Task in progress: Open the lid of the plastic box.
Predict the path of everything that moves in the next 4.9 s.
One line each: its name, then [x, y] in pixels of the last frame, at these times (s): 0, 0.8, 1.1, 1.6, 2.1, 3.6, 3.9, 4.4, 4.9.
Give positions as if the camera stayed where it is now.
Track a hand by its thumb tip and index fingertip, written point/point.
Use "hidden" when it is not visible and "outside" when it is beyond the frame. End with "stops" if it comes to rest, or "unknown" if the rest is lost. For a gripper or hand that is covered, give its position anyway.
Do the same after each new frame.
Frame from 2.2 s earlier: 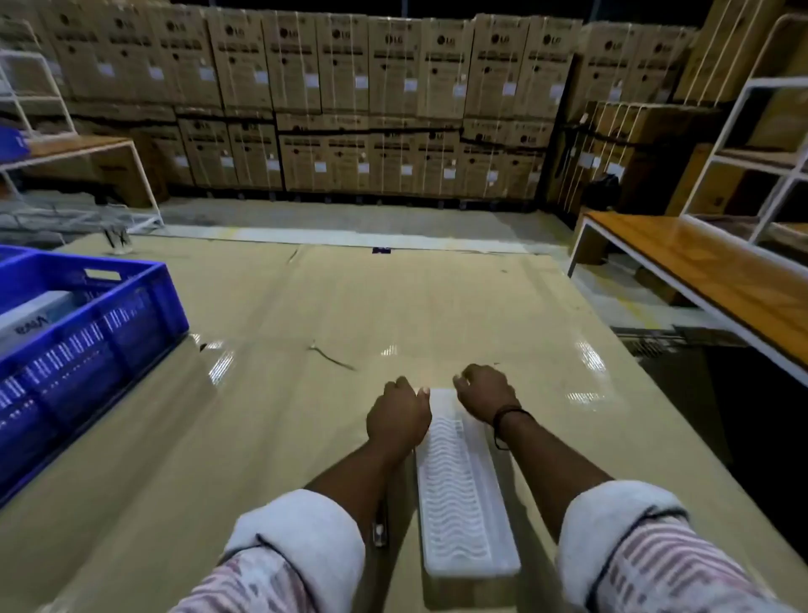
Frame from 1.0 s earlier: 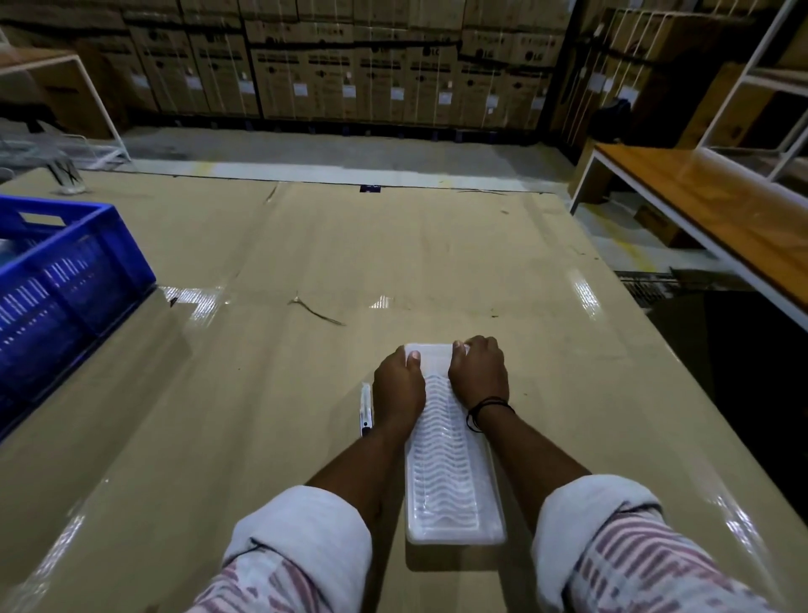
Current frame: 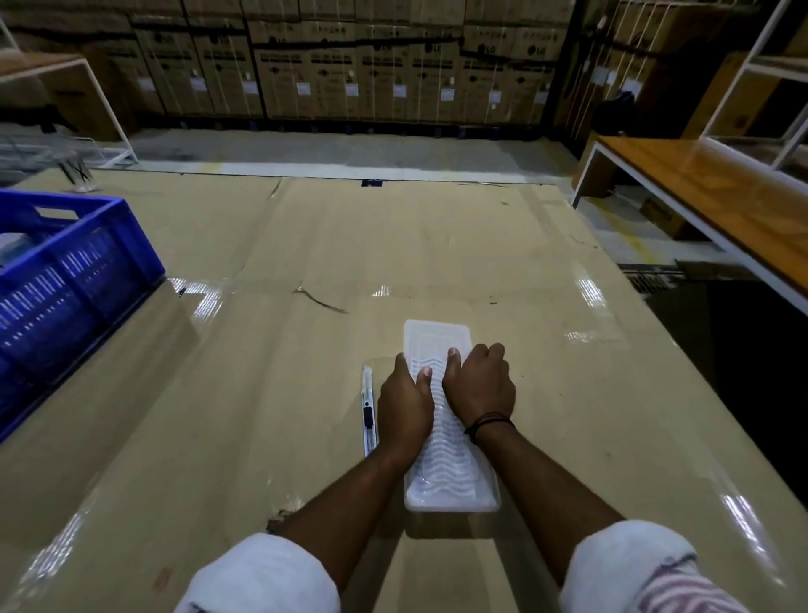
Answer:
left hand: [424, 364]/[415, 359] [431, 407]/[412, 390] [427, 406]/[419, 393] [433, 433]/[403, 403] [423, 391]/[428, 362] [441, 389]/[440, 357] [439, 388]/[439, 357] [432, 389]/[407, 350] [408, 389]/[417, 378]
right hand: [456, 349]/[476, 358] [454, 389]/[475, 390] [455, 388]/[475, 386] [455, 410]/[484, 392] [408, 483]/[428, 444] [449, 491]/[461, 451] [405, 477]/[437, 465] [421, 461]/[441, 468] [403, 474]/[431, 465]

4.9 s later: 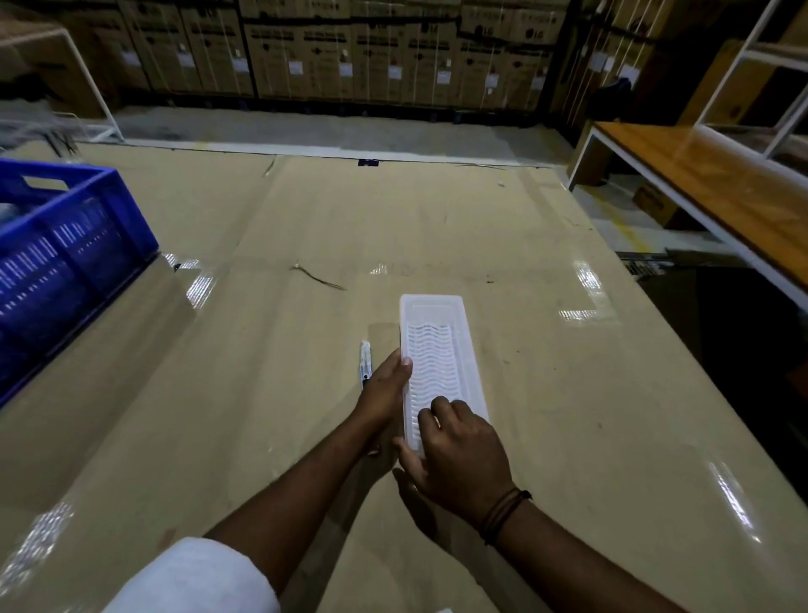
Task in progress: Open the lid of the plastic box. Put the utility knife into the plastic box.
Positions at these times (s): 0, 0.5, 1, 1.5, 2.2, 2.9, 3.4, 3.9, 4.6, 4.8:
translucent plastic lid: [441, 370] [449, 357] [516, 384] [504, 392] stops
metal utility knife: [366, 374] [366, 374] [366, 374] [366, 374] [366, 374] [366, 374] [356, 386] [343, 377] [437, 347] [445, 347]
left hand: [408, 360]/[417, 351] [415, 359]/[425, 349] [417, 374]/[421, 356] [419, 371]/[427, 360] [365, 378]/[357, 358] [333, 398]/[331, 383] [334, 398]/[333, 383] [341, 404]/[361, 402] [429, 382]/[446, 362] [431, 376]/[442, 347]
right hand: [404, 439]/[431, 431] [441, 405]/[452, 397] [569, 427]/[552, 427] [553, 440]/[551, 427] [480, 395]/[481, 377] [357, 398]/[362, 389] [347, 394]/[366, 347] [341, 374]/[359, 375] [427, 340]/[446, 361] [438, 324]/[441, 351]

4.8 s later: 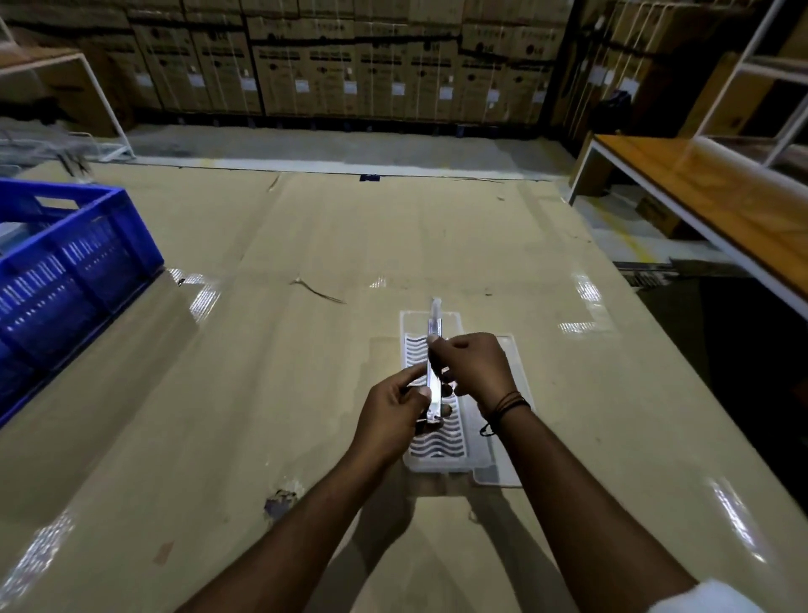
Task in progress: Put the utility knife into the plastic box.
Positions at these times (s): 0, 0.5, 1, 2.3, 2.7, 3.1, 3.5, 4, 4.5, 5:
metal utility knife: [434, 361] [438, 357] [439, 356] [441, 357] [439, 355] [428, 370] [433, 358] [439, 361] [430, 376] [426, 381]
left hand: [424, 389]/[435, 361] [458, 432]/[435, 353] [456, 415]/[431, 341] [455, 413]/[429, 337] [453, 414]/[430, 333] [432, 428]/[442, 375] [430, 376]/[433, 370] [430, 382]/[437, 378] [404, 383]/[401, 358] [405, 388]/[401, 367]
right hand: [431, 338]/[434, 365] [436, 338]/[431, 349] [437, 346]/[430, 343] [442, 377]/[434, 337] [443, 380]/[434, 338] [427, 393]/[435, 339] [436, 382]/[442, 339] [445, 390]/[448, 346] [430, 393]/[426, 364] [416, 395]/[421, 393]

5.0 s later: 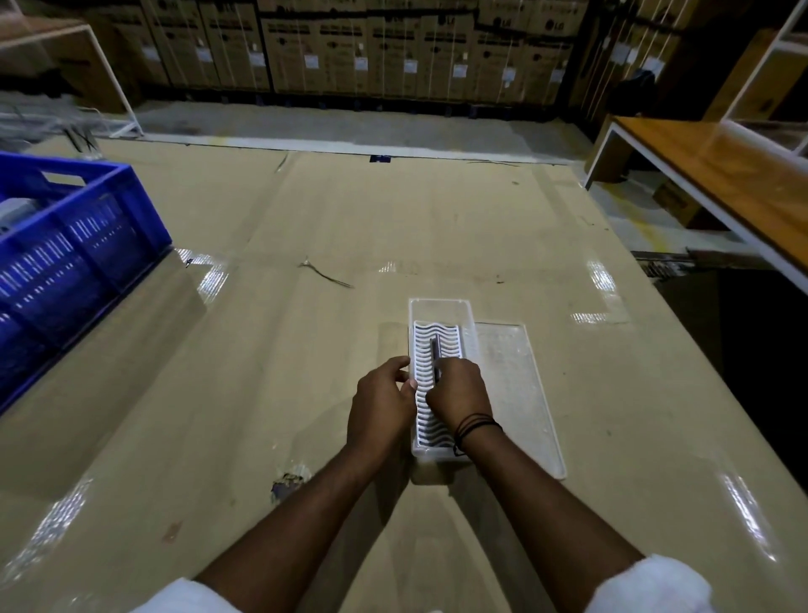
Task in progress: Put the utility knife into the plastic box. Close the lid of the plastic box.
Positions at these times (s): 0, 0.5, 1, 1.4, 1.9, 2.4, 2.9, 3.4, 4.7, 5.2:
translucent plastic lid: [514, 396] [514, 396] [513, 396] [510, 393] [501, 354] [454, 364] [449, 373] stops
left hand: [414, 376]/[410, 355] [414, 375]/[411, 354] [415, 373]/[415, 359] [417, 370]/[416, 361] [416, 371]/[413, 360] [412, 376]/[410, 359] [408, 376]/[409, 359] [418, 379]/[409, 358] [416, 395]/[406, 386] [407, 362]/[403, 364]
right hand: [424, 383]/[429, 381] [425, 384]/[435, 374] [500, 388]/[536, 383] [498, 402]/[539, 393] [498, 350]/[491, 350] [421, 368]/[429, 365] [425, 366]/[430, 348] [470, 373]/[484, 360] [489, 393]/[479, 390] [488, 367]/[487, 353]

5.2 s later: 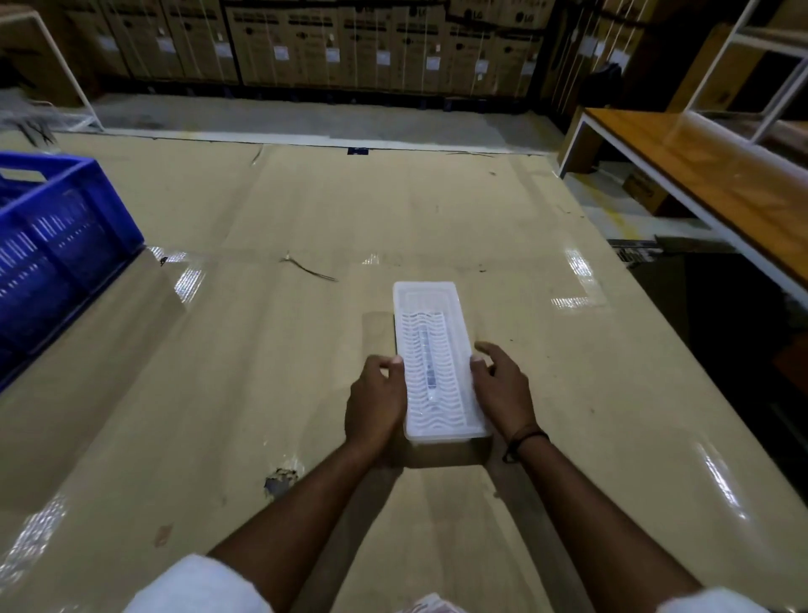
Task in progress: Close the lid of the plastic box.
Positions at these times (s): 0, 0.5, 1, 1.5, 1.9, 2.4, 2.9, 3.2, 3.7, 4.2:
left hand: [397, 351]/[393, 354] [421, 333]/[399, 299] [402, 320]/[392, 285] [403, 320]/[392, 280] [406, 317]/[392, 281] [407, 316]/[392, 281] [413, 347]/[401, 312] [413, 347]/[400, 313] [410, 364]/[392, 333] [412, 366]/[394, 334]
right hand: [476, 353]/[474, 339] [459, 331]/[458, 307] [443, 314]/[456, 284] [440, 309]/[453, 282] [441, 309]/[453, 283] [443, 318]/[466, 288] [450, 356]/[467, 323] [451, 356]/[469, 323] [446, 366]/[465, 335] [447, 366]/[465, 337]

